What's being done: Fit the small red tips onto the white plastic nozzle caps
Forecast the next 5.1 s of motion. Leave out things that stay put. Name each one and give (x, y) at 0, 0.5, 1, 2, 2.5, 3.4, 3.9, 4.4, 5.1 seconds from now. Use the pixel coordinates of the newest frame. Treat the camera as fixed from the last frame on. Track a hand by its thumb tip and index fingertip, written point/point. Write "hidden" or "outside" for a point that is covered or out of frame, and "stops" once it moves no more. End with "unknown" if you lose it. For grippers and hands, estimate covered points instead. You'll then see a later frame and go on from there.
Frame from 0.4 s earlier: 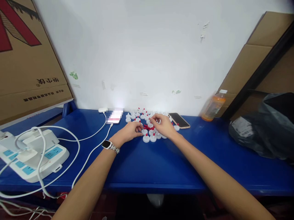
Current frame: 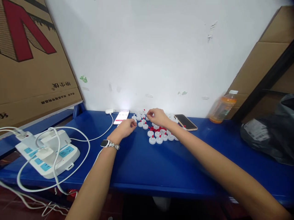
white nozzle cap: hidden (139, 117) (143, 120) (145, 123) (149, 124) (153, 124) (154, 122) (148, 119) (147, 123)
left hand: (135, 128)/(137, 127) (138, 127)/(138, 127) (146, 123)/(146, 119) (149, 126)/(149, 122) (153, 128)/(153, 123) (156, 126)/(156, 124) (157, 125)/(157, 123) (146, 122)/(146, 118) (143, 125)/(144, 127)
right hand: (148, 116)/(147, 118) (139, 113)/(140, 114) (150, 115)/(149, 119) (155, 119)/(155, 119) (155, 121)/(155, 120) (158, 118)/(161, 126) (158, 118)/(161, 126) (151, 117)/(152, 119) (145, 119)/(147, 120)

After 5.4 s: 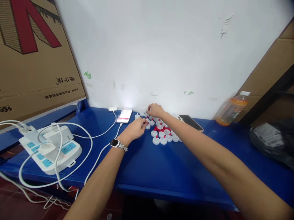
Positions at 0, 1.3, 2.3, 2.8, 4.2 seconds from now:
white nozzle cap: (147, 115) (149, 121) (155, 120) (157, 119) hidden
left hand: (147, 123)/(148, 126) (152, 123)/(152, 121) (159, 122)/(159, 120) (160, 121)/(161, 121) (147, 124)/(148, 122)
right hand: (147, 111)/(148, 111) (156, 128)/(157, 129) (160, 116)/(158, 118) (163, 115)/(163, 124) (148, 113)/(148, 115)

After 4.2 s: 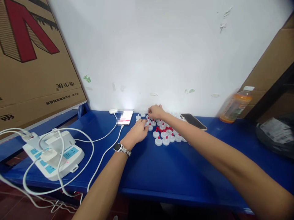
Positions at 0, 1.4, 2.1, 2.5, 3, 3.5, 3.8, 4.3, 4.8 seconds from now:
white nozzle cap: hidden (152, 123) (154, 122) (155, 122) (156, 123) (157, 121) (158, 120) (160, 119) (157, 119)
left hand: (149, 126)/(149, 123) (155, 126)/(153, 122) (157, 125)/(154, 123) (158, 125)/(156, 123) (159, 126)/(157, 124) (160, 125)/(158, 122) (160, 123)/(159, 122) (162, 122)/(162, 118) (160, 119)/(160, 118)
right hand: (149, 114)/(149, 115) (157, 126)/(157, 127) (160, 116)/(160, 118) (161, 115)/(161, 118) (161, 114)/(159, 116) (161, 116)/(161, 117) (163, 114)/(161, 116) (167, 113)/(166, 116) (167, 113)/(168, 119)

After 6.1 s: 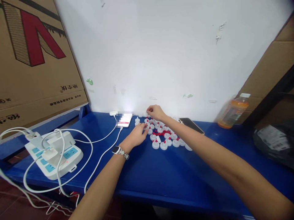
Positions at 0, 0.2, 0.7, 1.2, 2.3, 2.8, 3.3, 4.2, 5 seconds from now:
white nozzle cap: (137, 123) (137, 123) (137, 123) (145, 125) (155, 128) (155, 129) (157, 129) (140, 127) hidden
left hand: (148, 129)/(148, 127) (146, 129)/(149, 129) (133, 131)/(135, 131) (149, 128)/(149, 124) (158, 130)/(158, 129) (159, 133)/(160, 127) (160, 133)/(161, 130) (145, 126)/(146, 125) (136, 133)/(138, 132)
right hand: (148, 112)/(146, 113) (142, 117)/(141, 118) (135, 121)/(137, 119) (148, 121)/(147, 124) (159, 123)/(159, 125) (162, 121)/(164, 128) (160, 125)/(162, 131) (143, 126)/(144, 127) (139, 117)/(139, 115)

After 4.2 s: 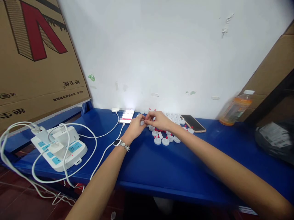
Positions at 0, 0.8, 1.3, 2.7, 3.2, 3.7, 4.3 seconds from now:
white nozzle cap: (139, 116) (139, 116) (145, 117) (158, 123) (160, 126) (161, 126) (155, 121)
left hand: (148, 122)/(148, 121) (138, 129)/(140, 128) (148, 121)/(144, 113) (162, 125)/(162, 121) (164, 128)/(164, 125) (164, 129)/(164, 127) (158, 123)/(157, 112)
right hand: (146, 122)/(147, 123) (141, 113)/(141, 111) (147, 113)/(147, 115) (165, 118)/(165, 120) (164, 120)/(162, 122) (163, 120)/(166, 129) (155, 115)/(159, 121)

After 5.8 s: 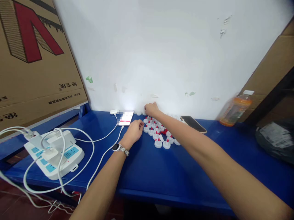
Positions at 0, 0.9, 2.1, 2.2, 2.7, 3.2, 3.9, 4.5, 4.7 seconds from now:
white nozzle cap: hidden (156, 126) (157, 125) (158, 124) (162, 125) (163, 127) (162, 128) (146, 119) (143, 121)
small red tip: hidden hidden (166, 123) (166, 122) (167, 121) (165, 123) (156, 118) (149, 115) (144, 116)
left hand: (143, 126)/(144, 126) (160, 129)/(159, 123) (161, 127)/(161, 123) (161, 127)/(161, 123) (164, 129)/(167, 122) (167, 131)/(165, 128) (167, 132)/(165, 132) (142, 123)/(144, 119) (139, 124)/(141, 119)
right hand: (146, 111)/(146, 111) (165, 129)/(164, 130) (167, 125)/(168, 123) (167, 124)/(166, 124) (168, 122)/(164, 122) (167, 123)/(171, 125) (164, 124)/(165, 131) (148, 116)/(150, 116) (143, 118)/(144, 119)

